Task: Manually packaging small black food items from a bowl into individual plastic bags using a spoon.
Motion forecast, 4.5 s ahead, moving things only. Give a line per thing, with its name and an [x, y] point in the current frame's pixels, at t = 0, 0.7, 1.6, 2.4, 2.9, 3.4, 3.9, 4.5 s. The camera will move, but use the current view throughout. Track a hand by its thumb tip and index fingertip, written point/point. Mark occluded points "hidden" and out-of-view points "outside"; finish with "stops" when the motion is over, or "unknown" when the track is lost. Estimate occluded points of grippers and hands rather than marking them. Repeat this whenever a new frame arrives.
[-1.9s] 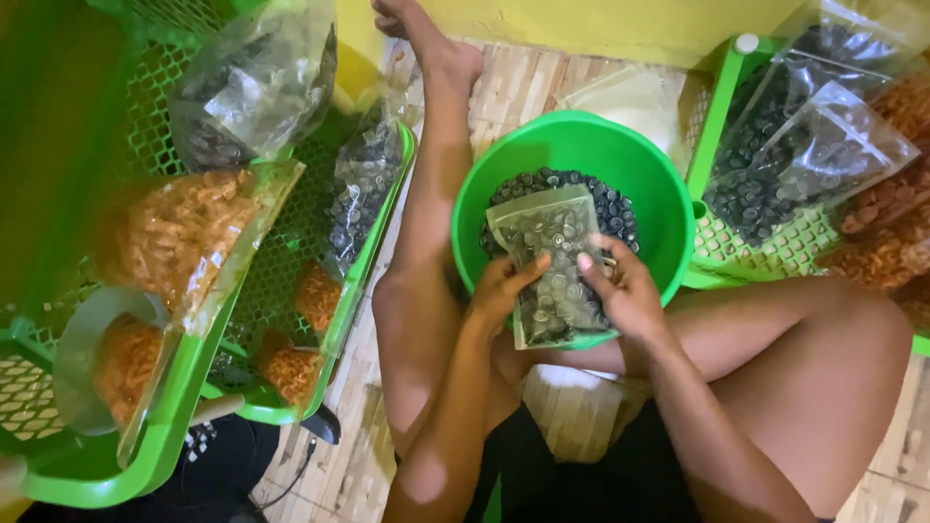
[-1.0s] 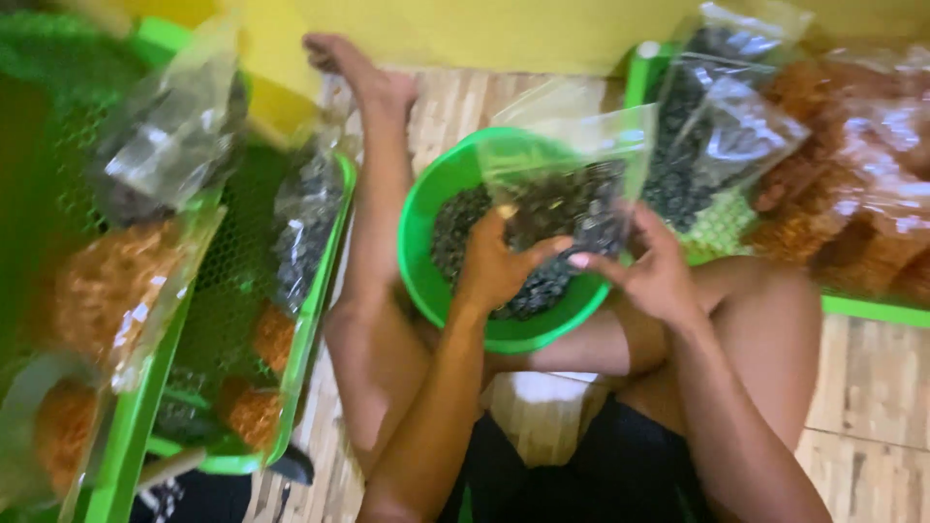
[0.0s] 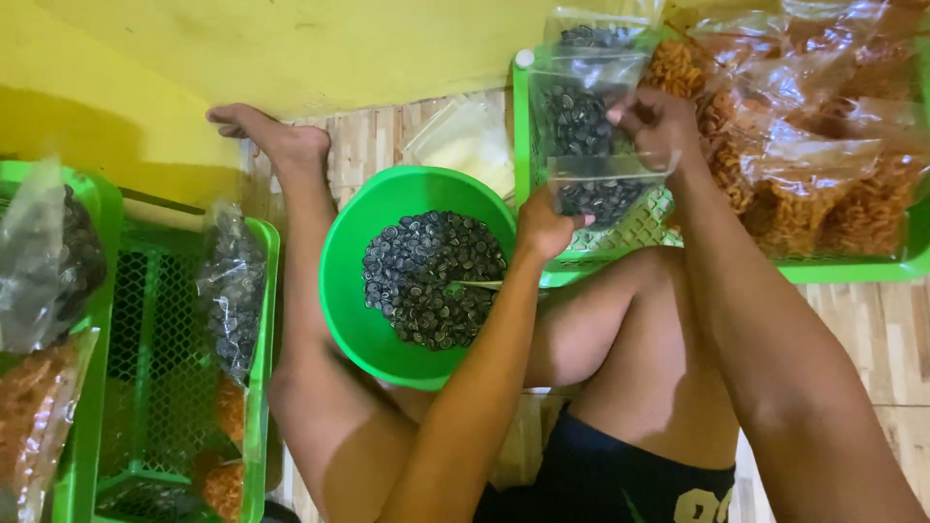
clear zip bag of black food pieces: [604, 189] [573, 158] [616, 147] [609, 121] [614, 127] [410, 344] stops
clear zip bag of black food pieces: [584, 113] [545, 95] [547, 152] [532, 127] [335, 322] stops
left hand: [594, 218]/[576, 184] [577, 182]/[552, 167] [539, 159]/[519, 145] [553, 179]/[484, 133] [570, 198]/[513, 156] [527, 300]/[518, 266] [325, 335]/[309, 317] [330, 343]/[312, 321]
right hand: [609, 111]/[611, 111] [648, 127]/[629, 102] [586, 179]/[645, 128] [581, 169]/[655, 118] [580, 189]/[620, 193] [565, 212]/[597, 241] [528, 179]/[531, 168] [503, 182]/[515, 141]

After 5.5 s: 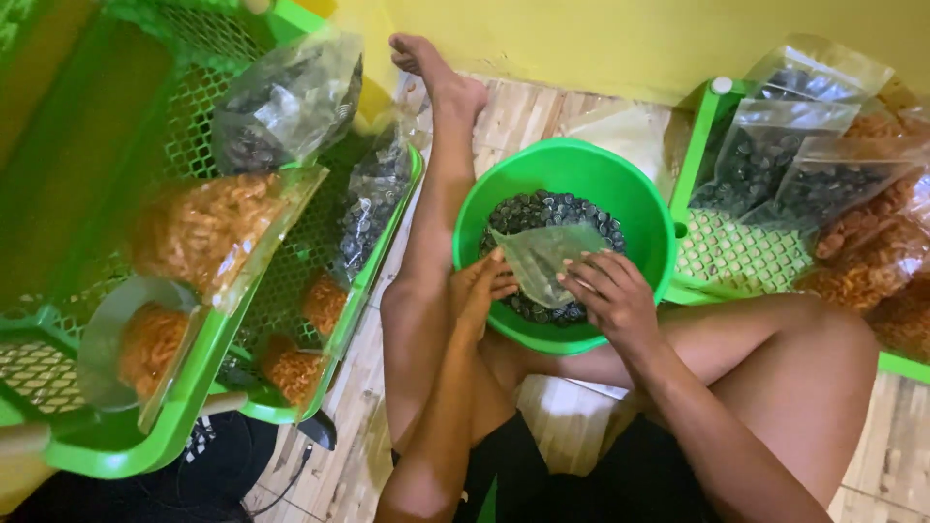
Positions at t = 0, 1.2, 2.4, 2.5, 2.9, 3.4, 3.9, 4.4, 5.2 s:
empty clear plastic bag: [552, 261] [496, 268] [544, 243] [570, 244] [564, 282] [604, 290] [593, 278] [558, 260] [549, 290]
left hand: [499, 254]/[503, 252] [542, 303]/[525, 306] [580, 302]/[569, 301] [604, 312]/[593, 289] [570, 354]/[614, 245] [602, 342]/[640, 253] [626, 363]/[638, 239] [602, 317]/[604, 218] [574, 333]/[587, 250]
right hand: [576, 292]/[558, 281] [539, 318]/[541, 297] [581, 276]/[580, 267] [592, 277]/[585, 267] [572, 293]/[577, 282] [631, 268]/[641, 251] [626, 252]/[644, 248] [632, 271]/[653, 268] [604, 322]/[579, 314]

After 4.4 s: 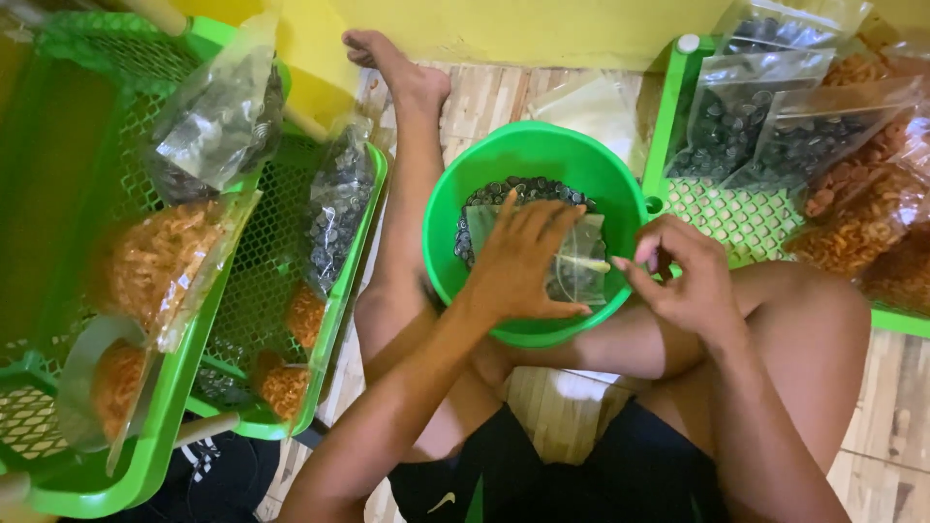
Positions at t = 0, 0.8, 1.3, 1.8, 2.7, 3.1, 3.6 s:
empty clear plastic bag: [538, 256] [532, 287] [495, 280] [453, 260] [427, 280] [419, 273] [467, 245]
metal spoon: [586, 263] [586, 263] [586, 263] [567, 259] [536, 248] [565, 231] [565, 209]
left hand: [587, 313]/[583, 208] [557, 333]/[569, 241] [523, 318]/[540, 248] [476, 294]/[484, 229] [475, 312]/[477, 247] [459, 301]/[459, 231] [512, 273]/[503, 196]
right hand: [616, 263]/[637, 259] [591, 316]/[566, 309] [579, 305]/[541, 305] [602, 269]/[605, 263] [547, 255]/[542, 253] [594, 235]/[588, 229] [632, 232]/[611, 224]

